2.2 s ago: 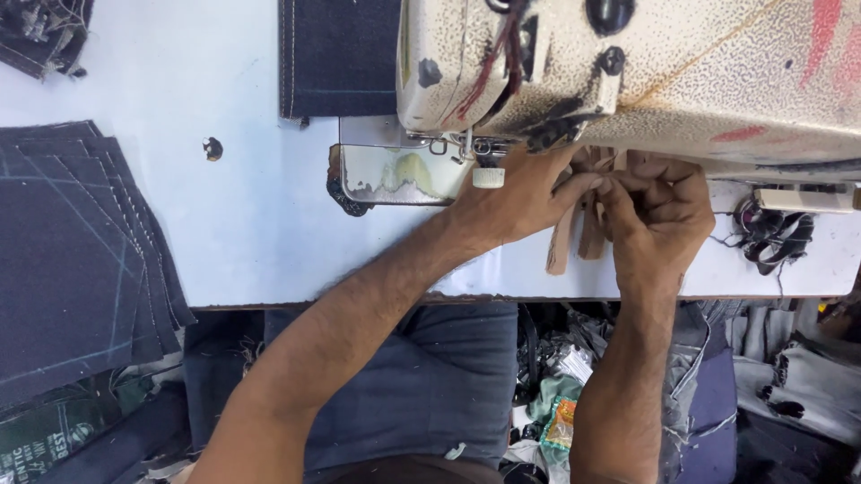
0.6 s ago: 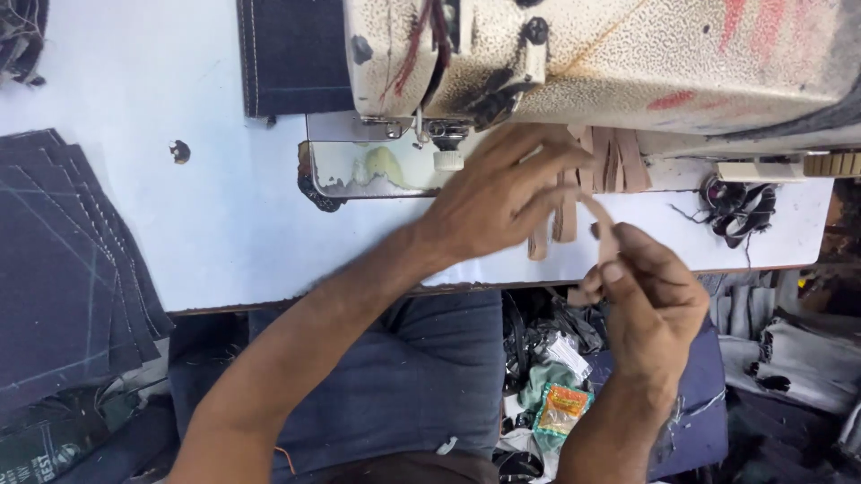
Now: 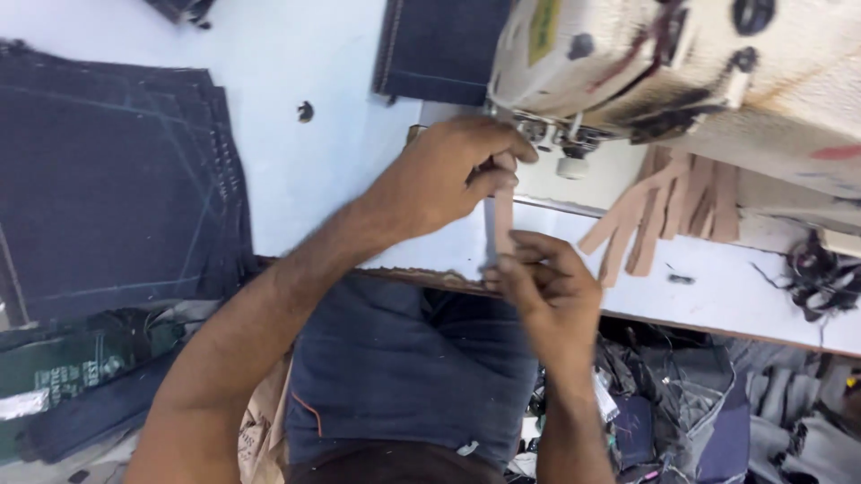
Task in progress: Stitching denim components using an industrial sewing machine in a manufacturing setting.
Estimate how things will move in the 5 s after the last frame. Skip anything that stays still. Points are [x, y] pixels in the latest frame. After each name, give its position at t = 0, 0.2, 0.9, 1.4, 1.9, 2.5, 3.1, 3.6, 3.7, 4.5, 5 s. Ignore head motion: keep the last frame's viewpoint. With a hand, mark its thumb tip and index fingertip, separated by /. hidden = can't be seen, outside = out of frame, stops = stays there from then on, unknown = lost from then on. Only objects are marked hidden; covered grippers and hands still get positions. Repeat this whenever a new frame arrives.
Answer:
beige fabric strip: [503, 218] [475, 223] [425, 237] [426, 246] [463, 166] [467, 168] [469, 155] [464, 152] hidden hidden hidden
dark denim pocket piece: [97, 188] [97, 188] [68, 203] [23, 246] [391, 228] [403, 258] [442, 251] [441, 245] [442, 246] [441, 236] [431, 222]
left hand: [514, 183]/[532, 159] [497, 158]/[518, 122] [1, 201]/outside outside [351, 211]/[318, 141] [409, 185]/[417, 175] [446, 170]/[461, 154] [442, 160]/[460, 143] [441, 155]/[457, 141] [443, 203]/[460, 167] [443, 191]/[461, 156]
right hand: [508, 262]/[517, 233] [476, 265]/[498, 235] [402, 250]/[429, 200] [408, 262]/[436, 207] [426, 266]/[451, 200] [429, 265]/[458, 206] [438, 258]/[451, 212] [434, 261]/[452, 211] [435, 260]/[451, 208] [456, 259]/[476, 208] [463, 219]/[477, 175]

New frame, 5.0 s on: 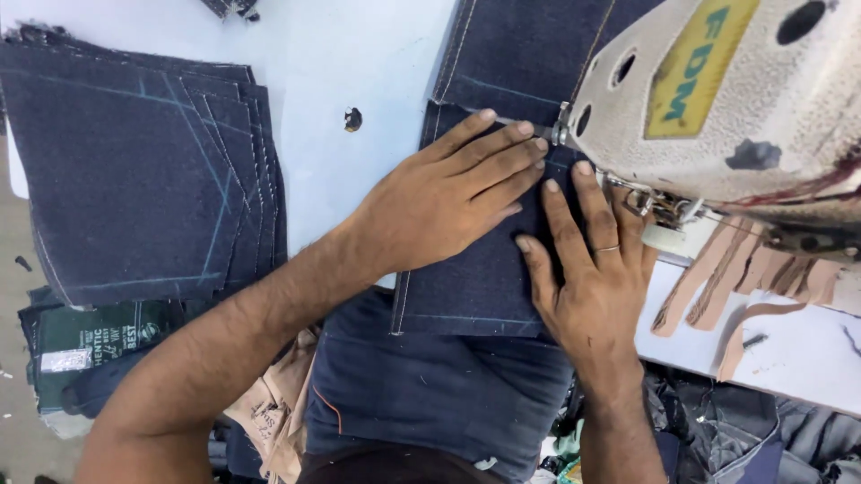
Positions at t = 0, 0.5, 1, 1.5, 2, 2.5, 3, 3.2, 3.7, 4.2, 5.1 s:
dark denim pocket piece: [484, 235] [481, 231] [495, 252] [547, 258] [551, 252] [556, 289] [548, 257] [554, 260] [526, 247] [506, 205] [501, 115]
left hand: [503, 204]/[531, 167] [511, 194]/[528, 156] [501, 190]/[537, 154] [469, 346]/[498, 296] [457, 323]/[488, 299] [478, 323]/[504, 305] [482, 318]/[501, 306] [494, 320]/[502, 306] [480, 334]/[480, 307] [473, 311]/[498, 289] [494, 190]/[510, 170]
right hand: [523, 238]/[546, 191] [524, 224]/[548, 177] [540, 241]/[567, 194] [732, 297]/[789, 299] [766, 292]/[786, 289] [565, 338]/[583, 329] [498, 337]/[516, 324] [499, 335]/[519, 323] [496, 348]/[530, 326] [490, 339]/[516, 302] [514, 222]/[543, 185]

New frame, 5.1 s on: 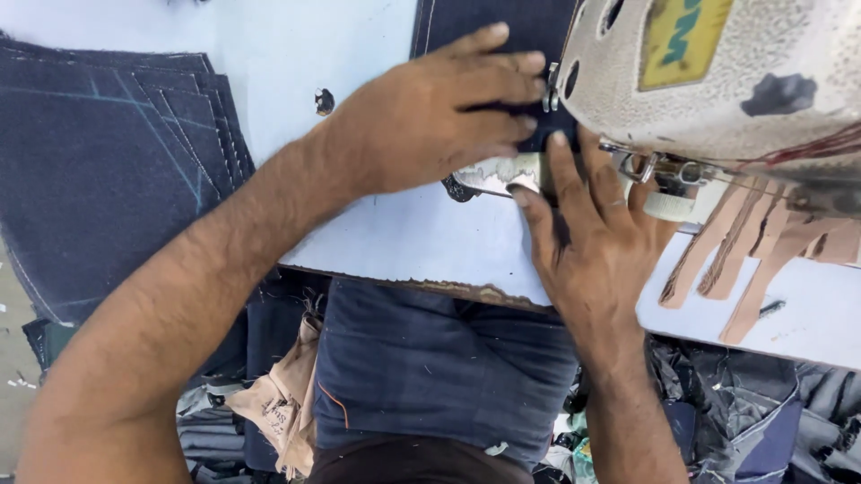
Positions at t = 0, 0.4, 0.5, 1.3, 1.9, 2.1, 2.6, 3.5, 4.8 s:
dark denim pocket piece: [498, 47] [555, 44] [558, 43] [524, 24] stops
beige fabric strip: hidden hidden hidden hidden hidden hidden hidden [812, 223] [490, 282]
beige fabric strip: hidden hidden hidden [792, 284] [786, 266] [763, 273] [761, 282] outside [628, 270]
left hand: [499, 151]/[517, 127] [519, 96]/[534, 71] [520, 93]/[535, 68] [546, 301]/[567, 283] [716, 281]/[757, 246] [799, 244]/[849, 187] [814, 211]/[819, 174] [771, 198]/[774, 183] [545, 223]/[544, 193]
right hand: [523, 187]/[556, 142] [531, 146]/[576, 99] [533, 146]/[576, 98] outside [842, 219]/[826, 219] [822, 218]/[809, 221] [858, 236]/[837, 243] outside [582, 274]/[591, 258]

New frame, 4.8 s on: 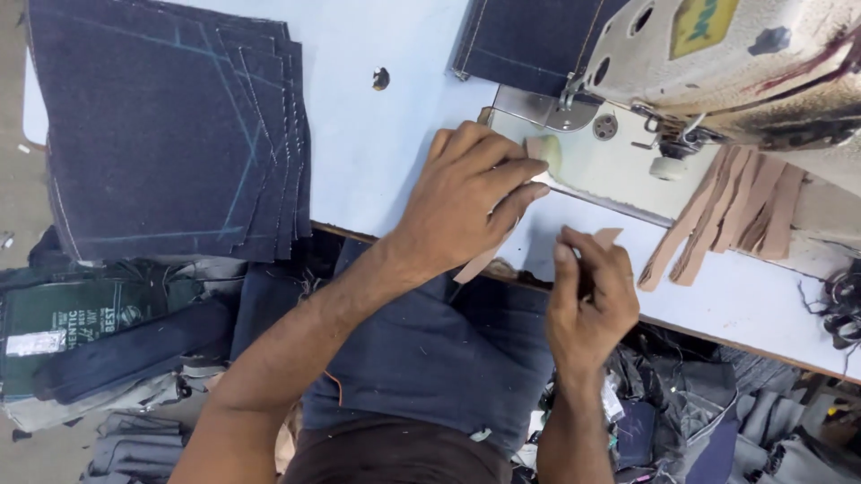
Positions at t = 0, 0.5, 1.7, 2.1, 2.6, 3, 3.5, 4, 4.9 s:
beige fabric strip: [491, 249] [507, 213] [524, 205] [533, 206] [545, 174] [555, 149] [544, 139] [556, 127] hidden
beige fabric strip: [605, 239] [561, 200] hidden hidden hidden hidden hidden hidden hidden
dark denim pocket piece: [148, 134] [148, 134] [148, 134] [146, 150] [424, 244] [459, 207] [486, 220] [519, 225] [518, 213]
left hand: [539, 196]/[539, 171] [520, 176]/[539, 143] [96, 136]/[7, 81] [71, 134]/[18, 109] [299, 175]/[240, 171] [471, 158]/[488, 94] [485, 180]/[494, 146] [534, 142]/[552, 122] [538, 124]/[547, 110]
right hand: [568, 245]/[575, 231] [513, 228]/[534, 197] [509, 245]/[526, 209] [514, 245]/[535, 207] [529, 242]/[537, 208] [516, 243]/[540, 202] [520, 250]/[538, 212] [507, 248]/[533, 197] [504, 246]/[534, 191]

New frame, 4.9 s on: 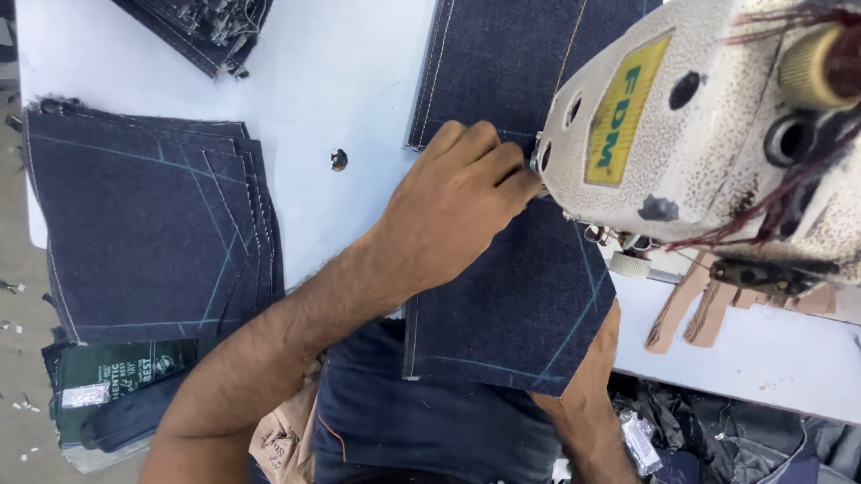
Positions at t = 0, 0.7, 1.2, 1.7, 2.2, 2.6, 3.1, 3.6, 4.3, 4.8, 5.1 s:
beige fabric strip: hidden hidden hidden [545, 228] [545, 222] [549, 209] hidden hidden hidden hidden hidden
dark denim pocket piece: [504, 282] [502, 281] [488, 269] [486, 263] [483, 259] [480, 243] [502, 216] [517, 250] stops
left hand: [518, 194]/[528, 178] [503, 238]/[527, 208] [508, 257]/[526, 214] [505, 248]/[523, 206] [506, 238]/[527, 196] [507, 226]/[528, 190] [489, 324]/[518, 270] [475, 342]/[500, 317] [509, 347]/[516, 317] [504, 332]/[511, 312] [500, 327]/[509, 308]
right hand: [490, 318]/[521, 259] [494, 320]/[528, 265] [582, 300]/[619, 265] [526, 267]/[541, 232] [529, 261]/[542, 224] [529, 246]/[545, 212] [561, 292]/[573, 260] [569, 376]/[574, 358] [553, 327]/[560, 320] [505, 357]/[518, 338] [507, 357]/[518, 338]

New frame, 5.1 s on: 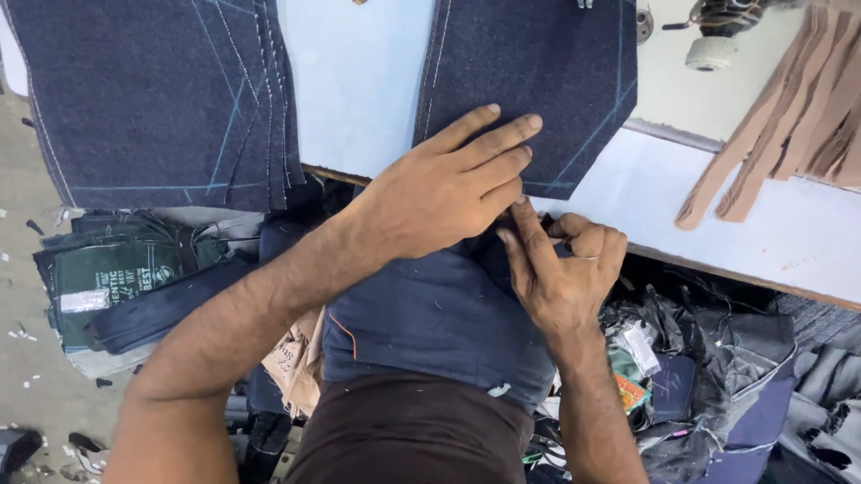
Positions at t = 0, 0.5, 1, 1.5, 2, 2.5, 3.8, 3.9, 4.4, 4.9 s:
beige fabric strip: hidden hidden hidden hidden hidden hidden [572, 215] [548, 264] [498, 260] [494, 251]
dark denim pocket piece: [525, 81] [520, 75] [515, 78] [504, 76] [497, 54] outside outside stops
left hand: [499, 193]/[509, 172] [494, 198]/[507, 175] [494, 201]/[501, 180] [484, 205]/[491, 188] [471, 213]/[492, 195] [480, 138]/[507, 117] [522, 183]/[542, 146] [524, 279]/[544, 216] [487, 268]/[502, 244] [474, 249]/[490, 228]
right hand: [506, 232]/[518, 201] [521, 230]/[545, 201] [502, 239]/[521, 207] [511, 239]/[535, 205] [504, 239]/[518, 197] [511, 174]/[529, 129] [527, 205]/[594, 148] [512, 269]/[586, 201] [480, 284]/[522, 208] [497, 255]/[501, 224]

